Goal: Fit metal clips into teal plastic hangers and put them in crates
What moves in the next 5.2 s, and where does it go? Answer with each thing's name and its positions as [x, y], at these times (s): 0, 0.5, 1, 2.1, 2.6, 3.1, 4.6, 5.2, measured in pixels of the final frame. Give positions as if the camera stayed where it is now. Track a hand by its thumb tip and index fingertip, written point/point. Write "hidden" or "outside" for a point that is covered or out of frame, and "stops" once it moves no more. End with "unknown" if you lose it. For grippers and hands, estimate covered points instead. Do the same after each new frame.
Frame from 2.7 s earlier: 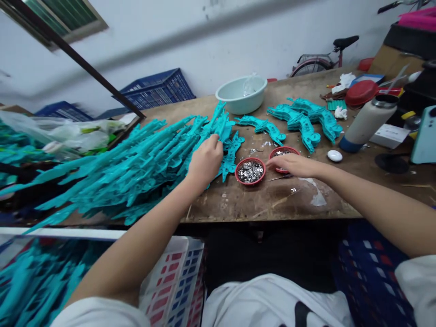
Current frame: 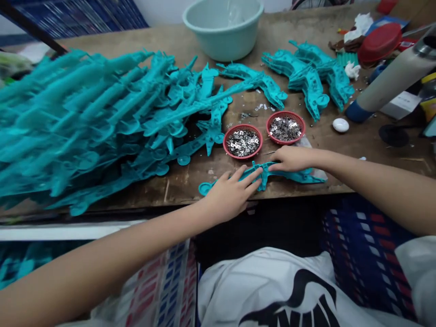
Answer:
teal plastic hanger: [261, 174] [254, 174] [248, 170] [248, 173] [254, 174] [255, 175] [258, 173] [258, 172]
teal plastic hanger: [201, 105] [201, 105] [201, 105] [177, 130] [208, 130] [218, 131] [216, 136] [216, 136]
left hand: [242, 201]/[261, 182] [226, 189]/[255, 184] [197, 123]/[200, 109] [205, 135]/[217, 139] [212, 148]/[218, 143] [211, 155]/[222, 146] [240, 192]/[259, 179] [240, 192]/[260, 178]
right hand: [265, 170]/[274, 172] [294, 132]/[287, 133] [294, 131]/[288, 132] [263, 169]/[262, 172] [267, 166]/[261, 169] [267, 167]/[260, 170] [285, 163]/[279, 165] [284, 163]/[282, 164]

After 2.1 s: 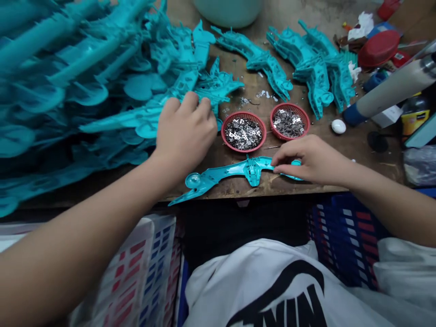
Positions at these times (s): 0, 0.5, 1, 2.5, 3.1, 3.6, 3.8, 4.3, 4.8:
teal plastic hanger: [252, 170] [253, 169] [253, 170] [255, 168] [256, 168] [251, 167] [249, 168] [243, 172] [243, 172]
teal plastic hanger: [167, 109] [204, 114] [215, 117] [212, 122] stops
left hand: [205, 120]/[215, 126] [209, 137]/[214, 131] [206, 145]/[218, 135] [237, 188]/[256, 175] [237, 188]/[257, 173] unknown
right hand: [271, 168]/[269, 170] [269, 163]/[262, 165] [268, 164]/[260, 165] [284, 160]/[277, 161] [283, 160]/[279, 161] [281, 163]/[276, 166] [278, 165]/[275, 169] [274, 173]/[272, 175] [274, 174]/[272, 177]

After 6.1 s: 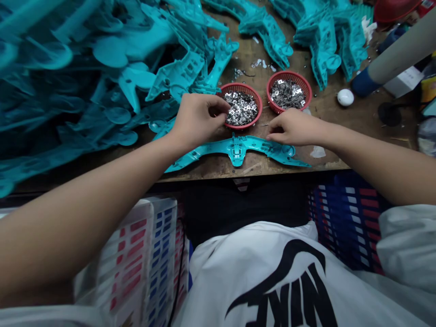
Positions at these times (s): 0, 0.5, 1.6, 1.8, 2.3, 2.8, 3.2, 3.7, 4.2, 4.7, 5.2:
thin metal pick tool: [277, 122] [277, 122] [277, 122] [277, 122] [277, 122] [279, 120] [282, 118] [271, 134] [271, 146] [267, 146] [263, 146]
left hand: [228, 111]/[230, 112] [255, 147]/[261, 153] [244, 166]/[251, 161] [243, 166]/[250, 161] [245, 164]/[256, 149] [245, 161]/[255, 147] [247, 164]/[254, 149] [250, 159]/[249, 152] [247, 158]/[253, 141] [246, 161]/[252, 140] [246, 163]/[253, 140]
right hand: [269, 137]/[269, 142] [249, 158]/[248, 151] [262, 141]/[256, 145] [262, 142]/[256, 146] [309, 104]/[309, 105] unknown

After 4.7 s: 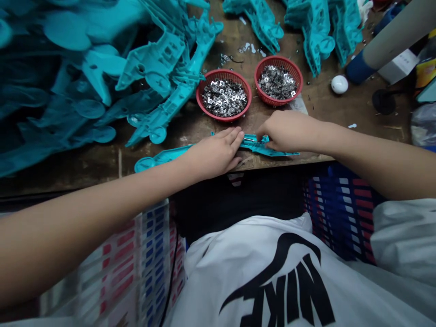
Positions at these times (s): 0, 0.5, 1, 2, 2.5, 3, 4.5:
teal plastic hanger: [218, 145] [219, 146] [219, 148] [220, 147] [222, 147] [223, 147] [262, 7]
thin metal pick tool: [259, 139] [255, 139] [270, 108] [251, 123] [262, 119] hidden [263, 127]
left hand: [237, 155]/[243, 133] [237, 157]/[244, 133] [237, 156]/[246, 140] [235, 156]/[246, 138] [236, 155]/[246, 138] [236, 154]/[245, 140] [237, 162]/[231, 164]
right hand: [266, 142]/[260, 141] [263, 139]/[259, 142] [264, 128]/[260, 125] [247, 138]/[240, 135] [261, 124]/[260, 122] unknown

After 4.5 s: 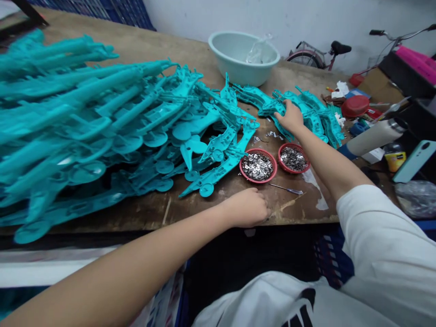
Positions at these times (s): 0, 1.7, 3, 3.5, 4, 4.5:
teal plastic hanger: [228, 163] [327, 203] [268, 215] [268, 212] [268, 213] [264, 202]
left hand: [263, 215]/[257, 216] [299, 225]/[309, 191] [252, 213]/[268, 205] [250, 212]/[266, 203] [251, 213]/[266, 205] [247, 201]/[263, 190]
right hand: [275, 117]/[279, 105] [296, 222]/[292, 205] unknown

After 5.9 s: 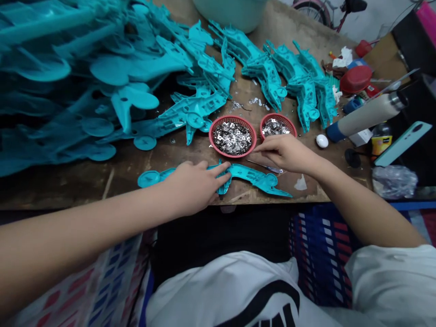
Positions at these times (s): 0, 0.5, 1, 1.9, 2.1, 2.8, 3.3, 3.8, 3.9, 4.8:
left hand: [212, 195]/[229, 181] [232, 166]/[235, 154] [228, 161]/[232, 152] [230, 162]/[237, 154] [236, 157]/[248, 151] [239, 177]/[245, 175] [228, 193]/[239, 186] [228, 191]/[238, 187] [227, 190]/[237, 186] [227, 195]/[239, 189]
right hand: [262, 152]/[249, 154] [257, 172]/[250, 175] [253, 173]/[247, 177] [254, 176]/[250, 181] [250, 153]/[244, 149] [247, 163]/[242, 166] [244, 170]/[240, 175] stops

